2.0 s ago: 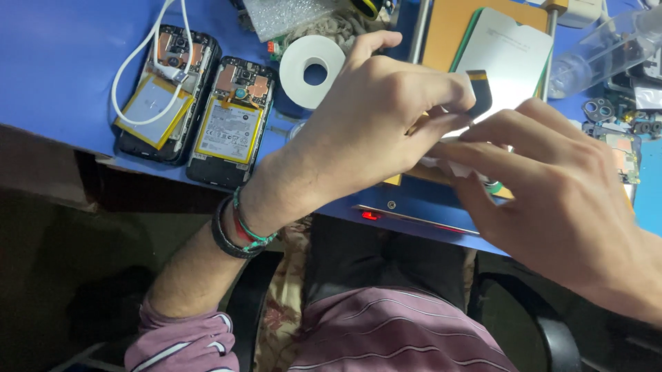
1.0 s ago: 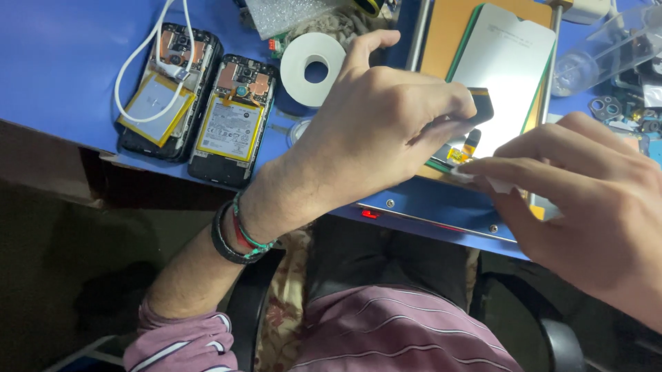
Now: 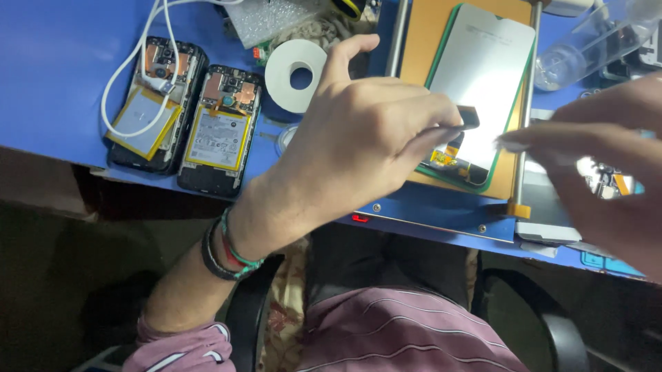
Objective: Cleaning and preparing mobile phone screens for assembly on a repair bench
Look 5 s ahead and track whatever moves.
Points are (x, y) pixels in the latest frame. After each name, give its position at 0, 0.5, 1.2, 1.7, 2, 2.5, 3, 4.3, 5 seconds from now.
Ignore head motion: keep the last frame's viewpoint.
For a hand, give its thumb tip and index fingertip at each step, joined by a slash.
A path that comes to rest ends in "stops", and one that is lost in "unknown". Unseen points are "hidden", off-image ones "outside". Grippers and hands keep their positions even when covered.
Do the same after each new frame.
white cleaning wipe: (514, 145) (470, 156) (489, 162) (480, 167) (480, 166) (483, 159) (487, 149) (501, 111) (485, 142)
left hand: (461, 129)/(445, 132) (448, 174)/(440, 187) (457, 173)/(440, 188) (448, 158)/(441, 176) (446, 159)/(438, 178) (442, 161)/(446, 173) (442, 161)/(456, 170) (449, 165)/(460, 168) (451, 153)/(456, 170)
right hand: (550, 141)/(502, 141) (499, 124)/(459, 148) (548, 143)/(487, 161) (519, 182)/(486, 165) (522, 157)/(489, 173) (486, 185)/(493, 172) (494, 170)/(480, 158) (519, 103)/(491, 109) (508, 165)/(484, 161)

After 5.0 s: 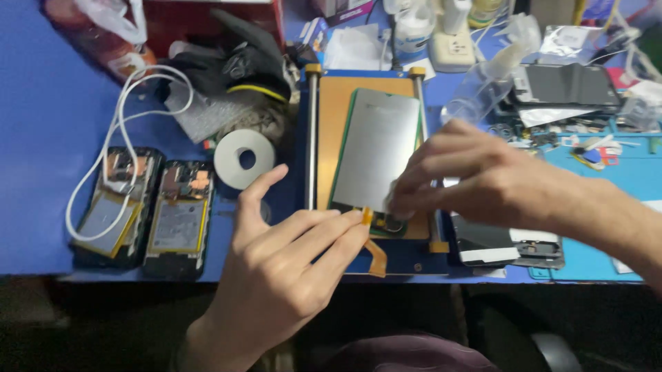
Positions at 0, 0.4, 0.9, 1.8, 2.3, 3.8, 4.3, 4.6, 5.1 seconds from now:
white cleaning wipe: (393, 198) (400, 175) (396, 152) (346, 179) (349, 153) (461, 96) hidden hidden hidden
left hand: (347, 223)/(359, 233) (353, 224)/(353, 237) (362, 227)/(356, 238) (346, 232)/(357, 240) (339, 239)/(362, 238) (356, 202)/(349, 209) (370, 178)/(365, 171) (380, 176)/(374, 167) (330, 194)/(334, 190)
right hand: (416, 214)/(396, 215) (426, 160)/(401, 173) (414, 155)/(398, 154) (356, 185)/(344, 182) (361, 162)/(348, 156) (463, 77)/(450, 80) (443, 135)/(451, 135) (403, 174)/(425, 163) (364, 190)/(368, 186)

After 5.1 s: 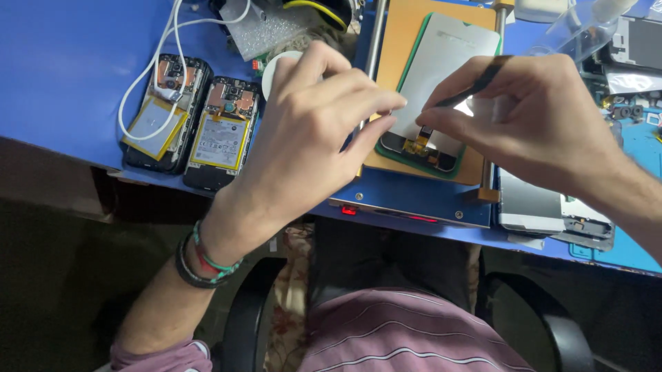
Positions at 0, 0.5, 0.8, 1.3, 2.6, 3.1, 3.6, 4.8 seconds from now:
phone display panel with black front, silver back and flex cable: (440, 88) (440, 88) (450, 92) (461, 90) (483, 91) (545, 96) outside outside
left hand: (393, 114)/(400, 106) (388, 149)/(391, 143) (412, 166)/(414, 154) (415, 150)/(421, 135) (440, 126)/(448, 119) (458, 149)/(484, 112) outside outside
right hand: (427, 119)/(432, 115) (431, 125)/(445, 107) (464, 126)/(478, 109) (526, 120)/(523, 126) (528, 133)/(530, 143) (614, 140)/(610, 142) outside outside

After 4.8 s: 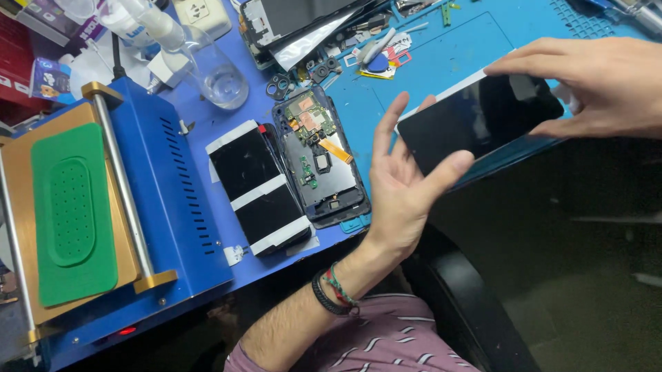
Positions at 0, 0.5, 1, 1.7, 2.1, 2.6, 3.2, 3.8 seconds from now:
white cleaning wipe: hidden hidden (430, 267) (586, 291) (485, 253) (511, 218) (554, 225) (552, 212)
left hand: (462, 162)/(406, 99) (392, 307)/(390, 293) unknown

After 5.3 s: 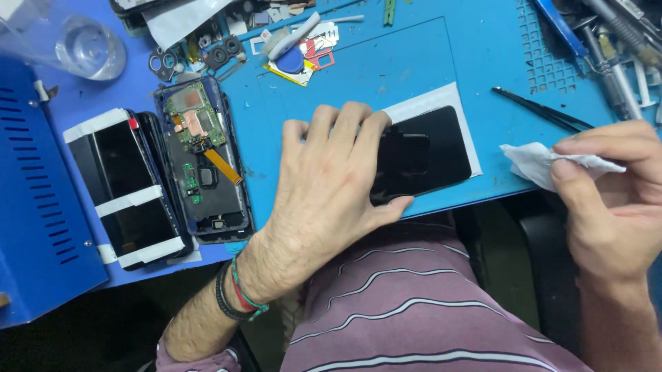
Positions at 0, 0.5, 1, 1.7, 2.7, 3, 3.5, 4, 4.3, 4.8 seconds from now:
phone display panel with black front, silver back and flex cable: (398, 159) (391, 96) (385, 99) (363, 215) (345, 251) (348, 249) (347, 243) (346, 247) (347, 247) (342, 253)
white cleaning wipe: (548, 164) (518, 137) (472, 89) (418, 152) (426, 164) (431, 128) (406, 148) (413, 154) (409, 175) (394, 180)
left hand: (412, 199)/(380, 124) (410, 159)/(310, 40) (411, 142)/(292, 56) (329, 157)/(364, 118) (329, 168)/(329, 184) (330, 168)/(336, 181) (328, 163)/(330, 177) (326, 167)/(330, 180) (329, 166)/(332, 178) (317, 160)/(326, 174)
right hand: (559, 156)/(571, 153) (519, 111)/(534, 97) (443, 50)/(458, 41) (391, 134)/(387, 137) (408, 141)/(417, 126) (413, 95)/(431, 88) (402, 128)/(391, 126) (418, 104)/(394, 136) (387, 150)/(383, 139) (368, 157)/(378, 137)

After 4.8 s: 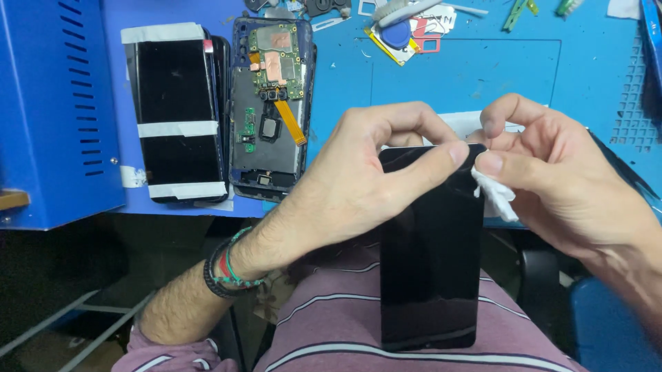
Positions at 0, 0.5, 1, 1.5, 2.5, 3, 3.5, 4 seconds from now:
phone display panel with black front, silver back and flex cable: (430, 248) (430, 251) (428, 253) (426, 252) (424, 258) stops
white cleaning wipe: (494, 190) (494, 200) (496, 199) (493, 210) (496, 200) (497, 200) (499, 198) (493, 198)
left hand: (462, 152)/(454, 167) (467, 162)/(454, 174) (465, 164)/(449, 175) (463, 163)/(446, 174) (462, 167)/(447, 180) (460, 168)/(438, 181) stops
right hand: (477, 160)/(489, 142) (482, 170)/(505, 155) (478, 169)/(514, 167) (472, 180)/(518, 180) (477, 167)/(538, 174) (477, 164)/(539, 169) (472, 164)/(542, 172) (470, 167)/(538, 175)

